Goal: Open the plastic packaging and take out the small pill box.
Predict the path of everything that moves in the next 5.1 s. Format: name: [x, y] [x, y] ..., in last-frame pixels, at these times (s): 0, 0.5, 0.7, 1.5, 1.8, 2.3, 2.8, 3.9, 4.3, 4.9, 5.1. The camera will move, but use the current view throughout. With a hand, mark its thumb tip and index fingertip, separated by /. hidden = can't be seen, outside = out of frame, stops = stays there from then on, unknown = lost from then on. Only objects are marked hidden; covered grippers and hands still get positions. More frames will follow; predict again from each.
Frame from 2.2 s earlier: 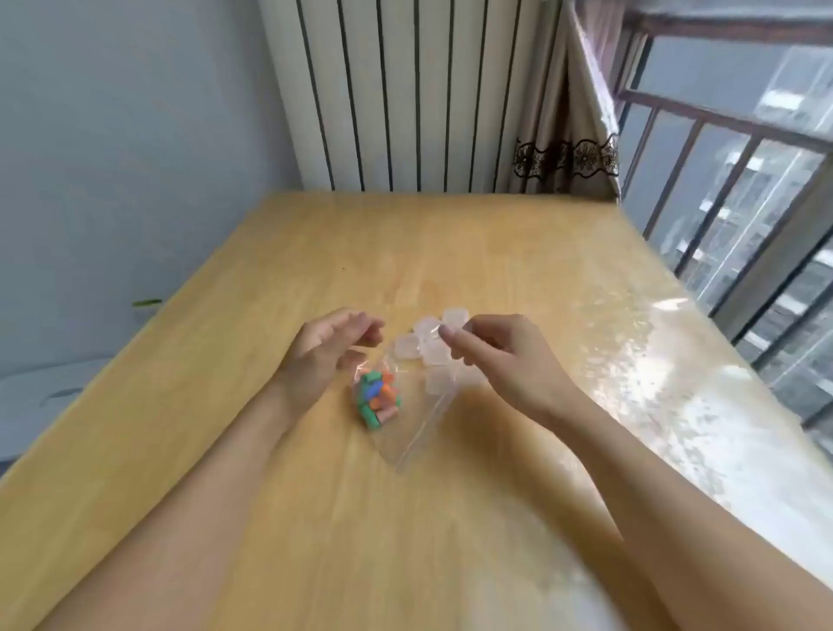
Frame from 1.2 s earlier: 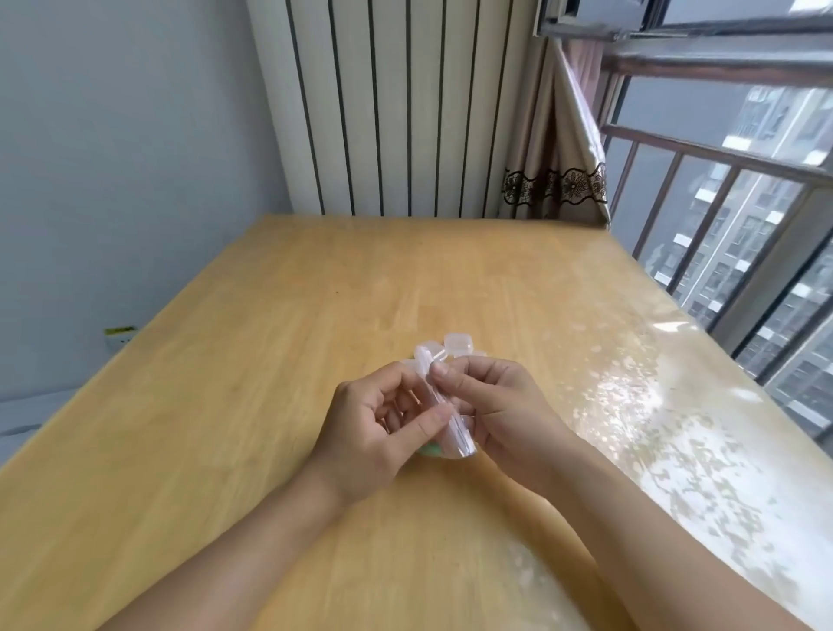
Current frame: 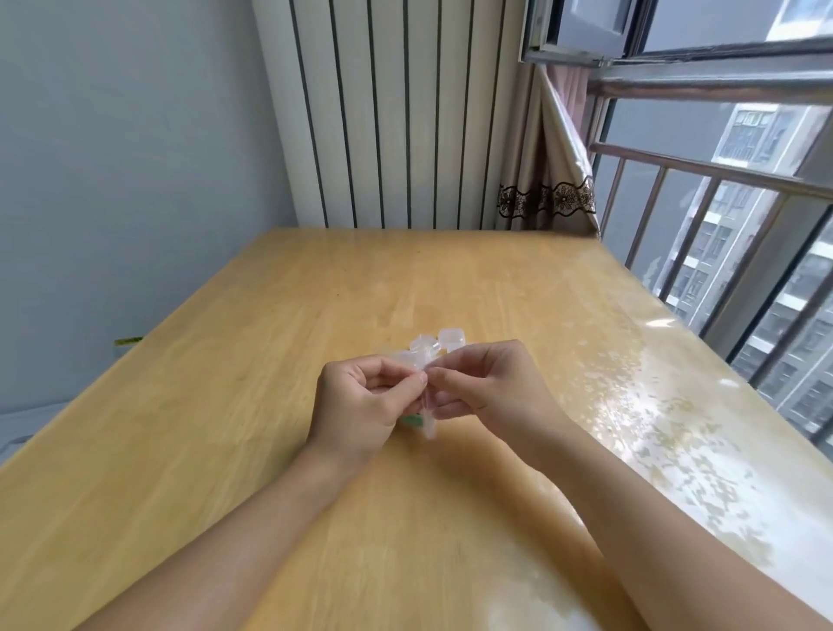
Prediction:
clear plastic bag of colorful earplugs: [420, 406] [422, 415] [416, 392] [399, 384] [359, 366] [313, 377] stops
small clear pill box: [469, 384] [469, 384] [469, 384] [469, 384] [469, 384] [471, 388] [458, 347] [446, 379] [450, 387] [460, 377] [478, 390]
left hand: [418, 377]/[419, 385] [421, 383]/[424, 394] [408, 378]/[403, 386] [435, 434]/[415, 316] [375, 374]/[372, 325] [431, 381]/[425, 339] [465, 367]/[452, 328] [444, 387]/[457, 359] [449, 395]/[469, 373] [437, 381]/[435, 366] [463, 415]/[449, 381]
right hand: [433, 376]/[427, 383] [437, 381]/[427, 390] [455, 374]/[451, 385] [430, 380]/[433, 368] [485, 353]/[474, 338] [465, 397]/[463, 374] [464, 328]/[436, 334] [447, 369]/[444, 396] [448, 385]/[440, 405] [489, 367]/[464, 368] [501, 366]/[481, 365]

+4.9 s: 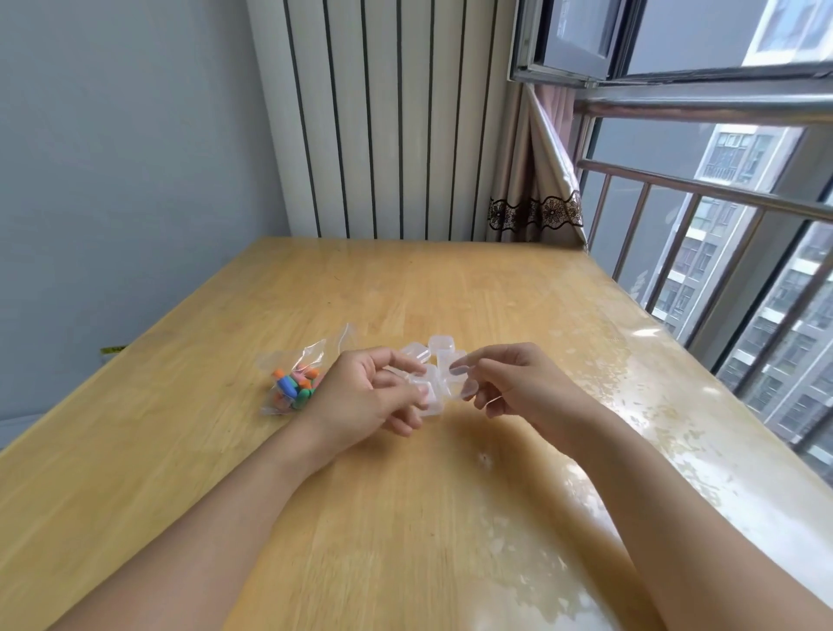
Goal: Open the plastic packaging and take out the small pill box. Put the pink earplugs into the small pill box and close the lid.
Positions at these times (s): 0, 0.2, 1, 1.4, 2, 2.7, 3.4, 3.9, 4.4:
clear plastic bag of colorful earplugs: [301, 379] [301, 379] [360, 364] [385, 389] [395, 383] [402, 394] [404, 389] [400, 390] [344, 370]
small clear pill box: [448, 383] [466, 396] hidden hidden hidden hidden hidden hidden [478, 398]
left hand: [425, 387]/[424, 373] [451, 421]/[438, 387] [362, 386]/[361, 365] [395, 414]/[411, 367] [404, 398]/[408, 358] [413, 418]/[427, 356] [392, 403]/[411, 381] [393, 397]/[400, 374] [324, 380]/[332, 364]
right hand: [477, 374]/[452, 374] [489, 373]/[470, 372] [421, 382]/[409, 374] [430, 377]/[418, 375] [408, 390]/[406, 393] [420, 397]/[426, 414] [402, 398]/[425, 423] [422, 386]/[435, 411] [459, 341]/[452, 356]

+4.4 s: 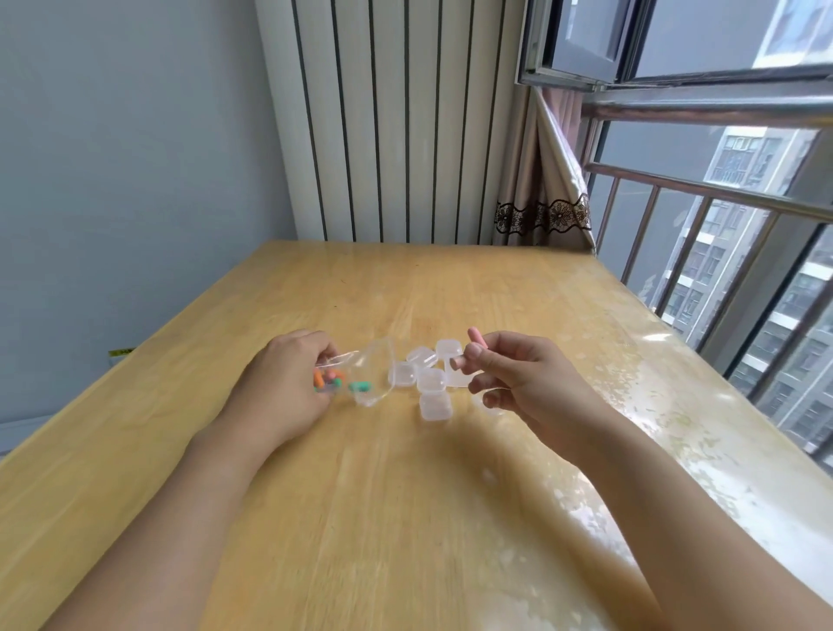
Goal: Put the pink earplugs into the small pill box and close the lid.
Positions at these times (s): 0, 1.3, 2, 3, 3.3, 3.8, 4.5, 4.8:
clear plastic bag of colorful earplugs: [351, 375] [363, 385] [343, 410] stops
small clear pill box: [487, 403] hidden hidden [465, 395] [453, 397] [451, 391] [445, 390] [457, 396]
pink earplug: [476, 338] [433, 359] [440, 346] [469, 366] [454, 361] [460, 361] [455, 376] [463, 395]
pink earplug: hidden hidden [388, 338] [448, 369] hidden hidden hidden hidden
left hand: [330, 384]/[339, 368] [376, 367]/[367, 369] [387, 343]/[392, 339] [449, 378]/[455, 373] [462, 389]/[450, 394] [462, 394]/[440, 373] [440, 384]/[453, 378] [453, 397]/[477, 392]
right hand: [468, 345]/[460, 360] [432, 360]/[421, 374] [438, 352]/[428, 359] [468, 371]/[459, 372] [455, 362]/[447, 385] [460, 365]/[453, 371] [465, 380]/[444, 370] [469, 393]/[437, 385]

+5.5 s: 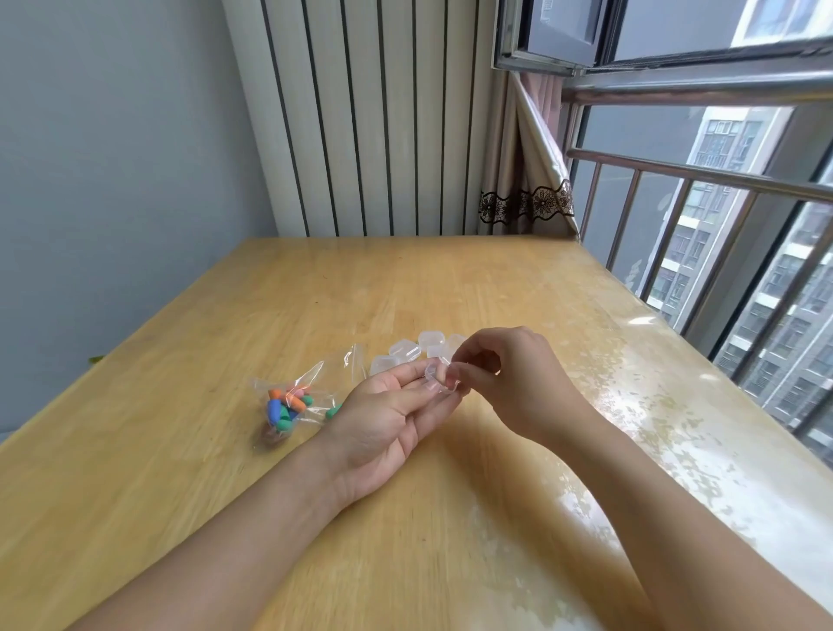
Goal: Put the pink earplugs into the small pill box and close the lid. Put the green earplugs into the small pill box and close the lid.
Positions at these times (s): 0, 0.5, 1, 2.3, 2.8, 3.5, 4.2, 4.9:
small clear pill box: [441, 376] [447, 380] [444, 391] [436, 371] [532, 355] [526, 359] stops
small clear pill box: [417, 401] [417, 401] [417, 401] [417, 401] [417, 401] [417, 401] [429, 393] [402, 351]
left hand: [441, 383]/[454, 371] [450, 397]/[454, 361] [446, 393]/[447, 361] [436, 380]/[451, 350] [398, 376]/[395, 323] [335, 409]/[358, 345] [338, 406]/[376, 321] [416, 373]/[404, 332]
right hand: [451, 370]/[456, 375] [458, 362]/[454, 376] [452, 380]/[448, 391] [437, 366]/[427, 357] [539, 353]/[534, 348] [394, 417]/[396, 391] [426, 405]/[428, 380] [414, 361]/[399, 339]

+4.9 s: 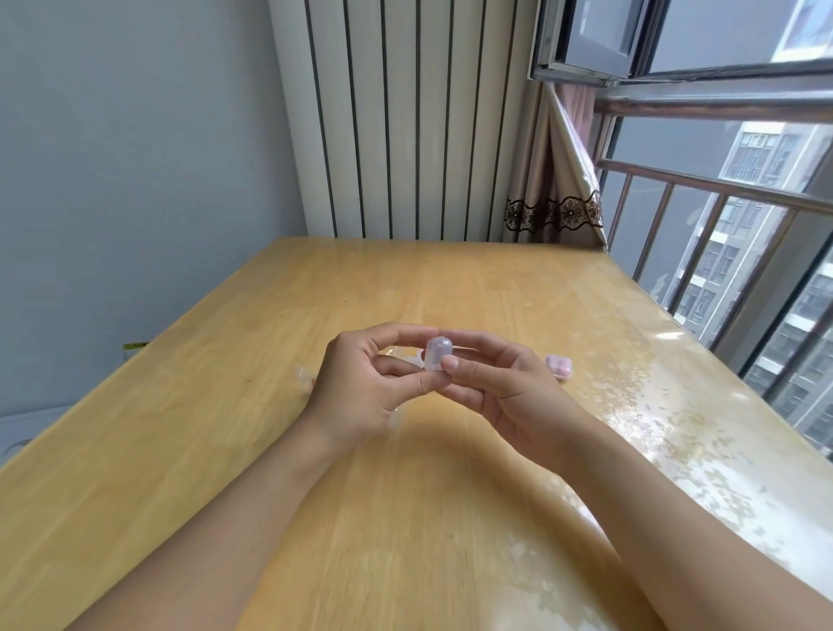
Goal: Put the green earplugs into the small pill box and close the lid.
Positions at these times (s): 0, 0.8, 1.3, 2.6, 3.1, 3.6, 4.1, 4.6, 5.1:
clear plastic bag of colorful earplugs: [307, 380] [307, 380] [307, 380] [307, 380] [389, 406] [390, 408] [401, 403] [401, 394] [405, 386]
small clear pill box: [437, 353] [444, 353] [445, 357] [477, 407] stops
left hand: [451, 375]/[439, 334] [446, 379]/[440, 344] [452, 375]/[449, 336] [377, 363]/[380, 300] [392, 436]/[422, 356] [373, 437]/[385, 391] [366, 427]/[381, 386] [376, 399]/[394, 370] [403, 391]/[410, 376]
right hand: [450, 363]/[433, 341] [443, 366]/[436, 346] [442, 355]/[429, 379] [502, 351]/[498, 352] [422, 398]/[414, 390] [428, 417]/[411, 399] [441, 426]/[438, 433] [447, 410]/[432, 412] [436, 400]/[414, 385]

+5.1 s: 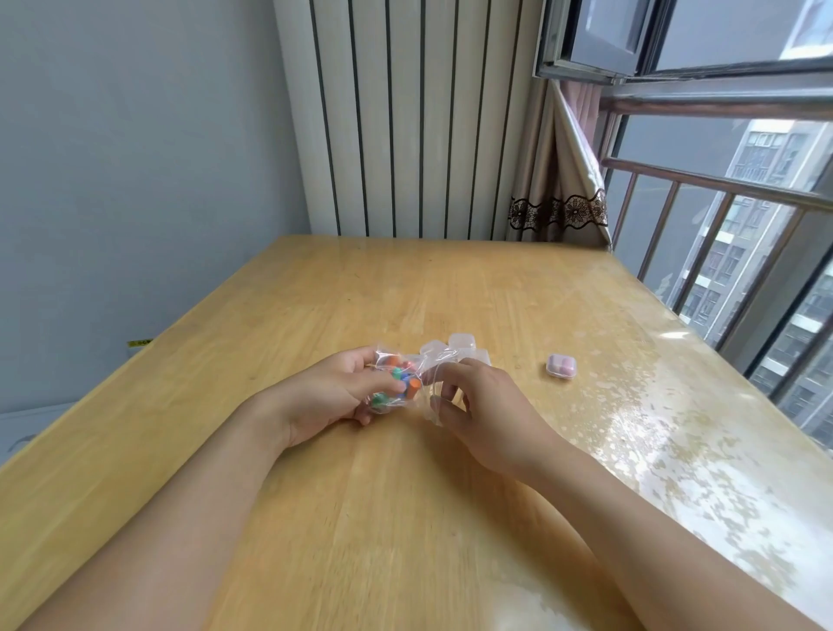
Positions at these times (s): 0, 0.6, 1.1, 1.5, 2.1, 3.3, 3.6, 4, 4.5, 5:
clear plastic bag of colorful earplugs: [407, 384] [414, 383] [415, 376] [390, 366] [387, 369] [344, 362] stops
small clear pill box: [480, 405] [480, 405] [480, 405] [480, 405] [480, 405] [490, 404] [466, 405] [460, 380] [458, 389] [457, 381]
green earplug: hidden hidden hidden [439, 367] [437, 357] [437, 385] [434, 371] [438, 363] [447, 377] [445, 373]
green earplug: hidden hidden hidden hidden [446, 369] [509, 411] [481, 407] [479, 391] stops
left hand: [406, 389]/[413, 374] [416, 388]/[426, 376] [416, 389]/[426, 372] [388, 367]/[390, 349] [419, 386]/[420, 351] [454, 399]/[450, 391] [451, 381]/[437, 381] [455, 371]/[455, 371] [462, 387]/[461, 376] [456, 376]/[460, 374]
right hand: [439, 398]/[417, 383] [433, 392]/[444, 409] [445, 379]/[449, 396] [456, 368]/[450, 376] [453, 361]/[449, 368] [485, 389]/[494, 396] [476, 390]/[484, 410] [472, 355]/[476, 373] [466, 357]/[470, 376] [470, 353]/[475, 371]

